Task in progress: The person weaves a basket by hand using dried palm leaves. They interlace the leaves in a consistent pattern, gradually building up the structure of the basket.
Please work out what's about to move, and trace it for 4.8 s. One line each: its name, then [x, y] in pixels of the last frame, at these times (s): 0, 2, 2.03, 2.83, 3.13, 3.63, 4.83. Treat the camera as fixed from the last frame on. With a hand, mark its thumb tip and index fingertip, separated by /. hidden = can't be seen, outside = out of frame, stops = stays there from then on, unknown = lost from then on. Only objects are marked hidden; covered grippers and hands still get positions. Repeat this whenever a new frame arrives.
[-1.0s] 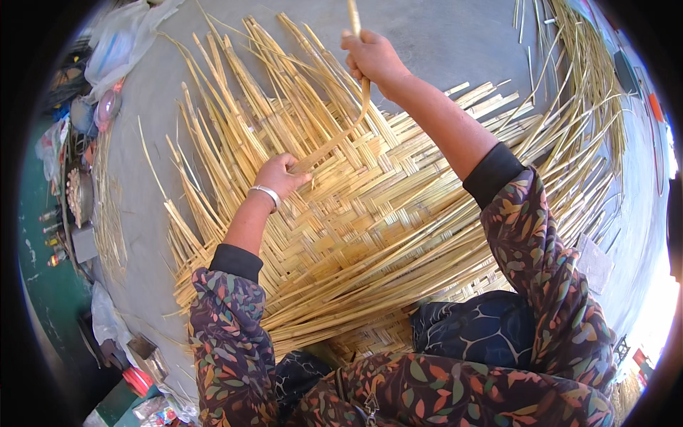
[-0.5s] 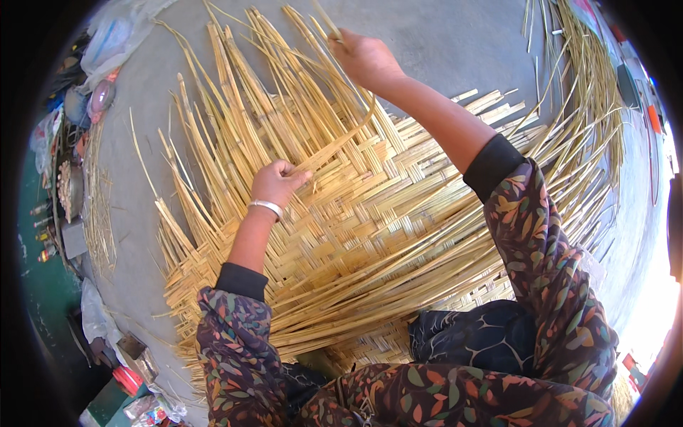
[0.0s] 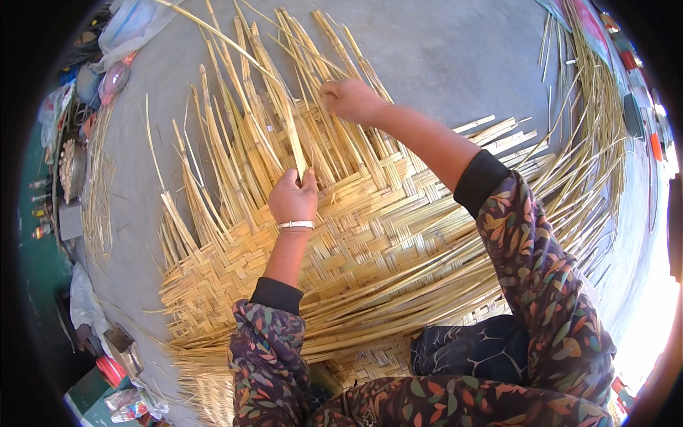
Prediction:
long flat dried leaf strip: [280, 88] [394, 104] [401, 106] [422, 109] [430, 125] [447, 112] [322, 77]
left hand: [311, 170]/[301, 186] [320, 173]/[305, 181] [320, 174]/[305, 181] [316, 180]/[307, 175] [318, 176]/[308, 177] [383, 154]/[372, 138] [369, 139]/[364, 147]
right hand: [322, 101]/[325, 97] [379, 112]/[377, 112] [385, 114]/[382, 115] [407, 116]/[406, 117] [415, 130]/[412, 133] [453, 105]/[443, 108] [370, 116]/[370, 117]

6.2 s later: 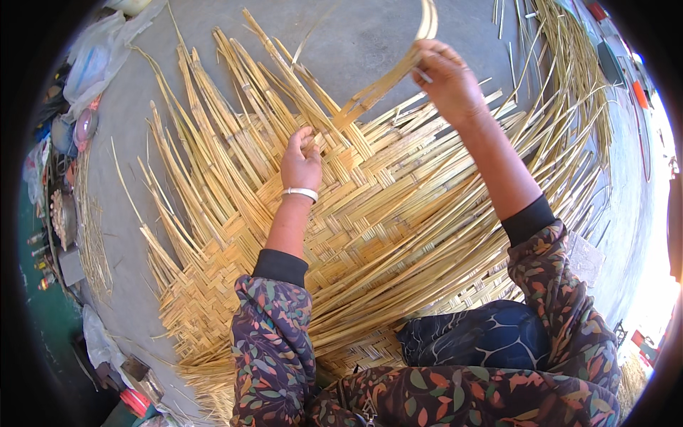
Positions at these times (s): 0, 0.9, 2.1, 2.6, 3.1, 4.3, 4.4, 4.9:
long flat dried leaf strip: [401, 70] [388, 93] [391, 99] [388, 95] [402, 104] [377, 119] stops
left hand: [316, 146]/[308, 131] [328, 167]/[303, 141] [339, 176]/[317, 150] [338, 172]/[315, 148] [339, 175]/[324, 150] [326, 249]/[319, 232] [317, 269]/[309, 259] [281, 268]/[274, 263]
right hand: [423, 54]/[419, 47] [347, 118]/[356, 115] [352, 129]/[358, 117] [351, 128]/[349, 116] [357, 134]/[358, 122] [371, 214]/[369, 203] [374, 223]/[374, 213] [369, 198]/[377, 191]

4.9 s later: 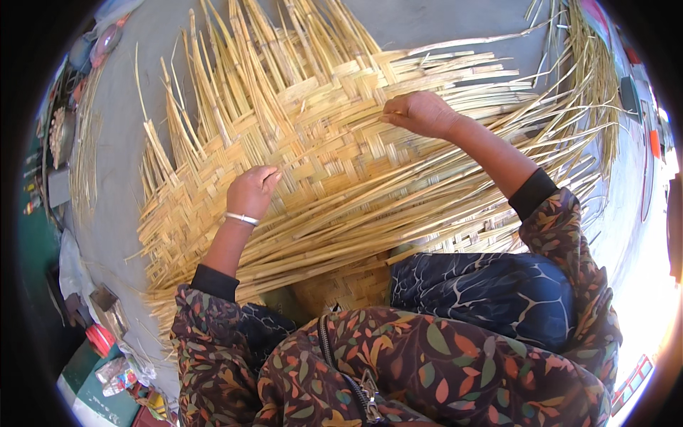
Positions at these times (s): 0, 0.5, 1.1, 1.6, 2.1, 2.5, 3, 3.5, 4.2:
long flat dried leaf strip: hidden hidden [415, 137] [400, 130] [410, 104] [397, 65] [223, 6] [272, 19] [268, 40]
thin dried leaf strip: hidden hidden hidden [404, 160] [385, 177] stops
left hand: [279, 175]/[273, 171] [302, 216]/[298, 204] [290, 197]/[282, 199] [303, 196]/[295, 185] [278, 173]/[266, 191] [285, 141]/[271, 157] [221, 96]/[227, 102] [262, 88]/[246, 95] [254, 104]/[253, 109]
right hand: [385, 119]/[392, 118] [382, 160]/[377, 149] [399, 144]/[388, 156] [383, 169]/[378, 186] [420, 96]/[405, 100] [393, 64]/[381, 67] [329, 44]/[325, 53] [319, 45]/[320, 47] [322, 57]/[319, 55]

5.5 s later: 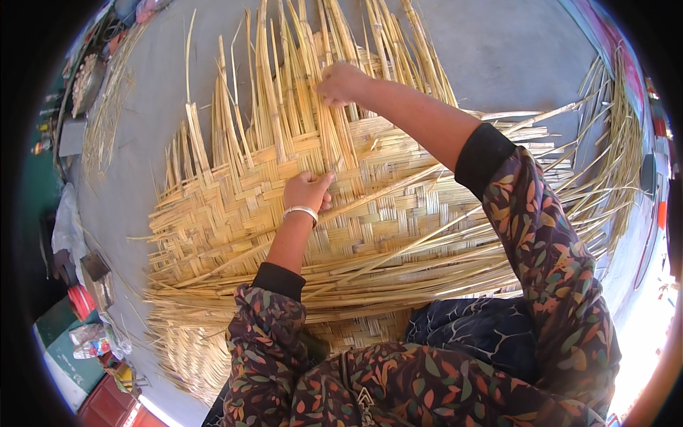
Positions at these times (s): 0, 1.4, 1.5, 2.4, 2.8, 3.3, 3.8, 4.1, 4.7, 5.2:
broad split dried leaf strip: [320, 77] [321, 78] [318, 76] [332, 74] [317, 76] [306, 83] [305, 85] [326, 90] [343, 94] [310, 92]
left hand: [332, 174]/[324, 190] [329, 173]/[324, 185] [332, 171]/[326, 184] [323, 171]/[320, 181] [327, 175]/[317, 172] [330, 174]/[317, 176] [328, 174]/[315, 177] [325, 177]/[318, 175] [323, 190]/[327, 184] [318, 177]/[317, 169]
right hand: [320, 94]/[327, 97] [314, 112]/[324, 123] [312, 109]/[324, 121] [320, 125]/[344, 133] [318, 142]/[336, 142] [316, 146]/[328, 145] [324, 161]/[334, 157] [324, 155]/[331, 154] [329, 152]/[329, 152] [320, 160]/[329, 160]

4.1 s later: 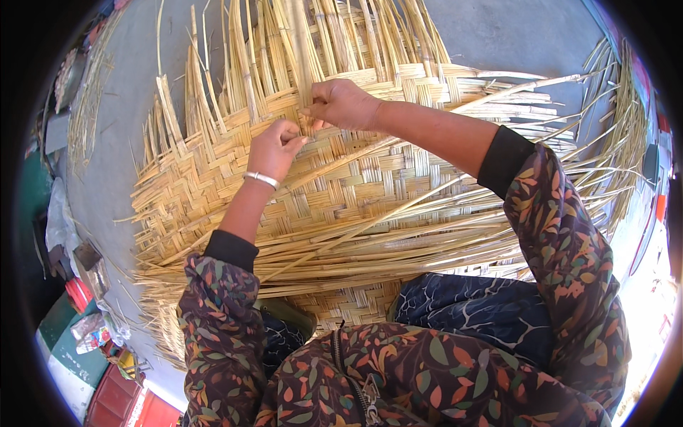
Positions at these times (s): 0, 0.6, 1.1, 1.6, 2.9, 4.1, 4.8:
long flat dried leaf strip: [379, 144] [379, 144] [379, 144] [379, 144] [379, 144] [282, 12] [261, 8]
broad split dried leaf strip: [300, 45] [318, 48] [282, 48] [279, 40] [267, 35] [279, 39] [288, 8]
left hand: [304, 139]/[297, 137] [302, 153]/[307, 146] [296, 138]/[295, 130] [299, 66]/[297, 70] [290, 72]/[287, 75] [263, 98]/[268, 100] [273, 56]/[279, 57]
right hand: [301, 115]/[309, 113] [306, 111]/[307, 111] [298, 121]/[307, 120] [301, 120]/[306, 119] [335, 108]/[340, 107] [350, 89]/[330, 73] [286, 46]/[289, 51]

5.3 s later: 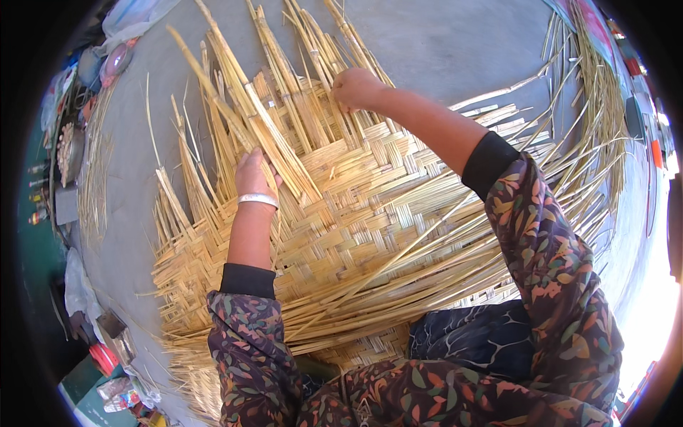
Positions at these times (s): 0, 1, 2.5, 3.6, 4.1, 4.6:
long flat dried leaf strip: [229, 115] [233, 102] [251, 69] [290, 84] [310, 41] [329, 70]
broad split dried leaf strip: [248, 101] [250, 95] [223, 75] [189, 50] [255, 71] [255, 71]
left hand: [254, 149]/[264, 146] [263, 147]/[271, 145] [267, 142]/[274, 131] [288, 147]/[298, 142] [264, 152]/[269, 162] [259, 164]/[260, 173]
right hand: [344, 100]/[342, 101] [323, 97]/[333, 95] [293, 45]/[285, 65] [279, 72]/[279, 77] [326, 2]/[327, 4] [341, 40]/[343, 40]

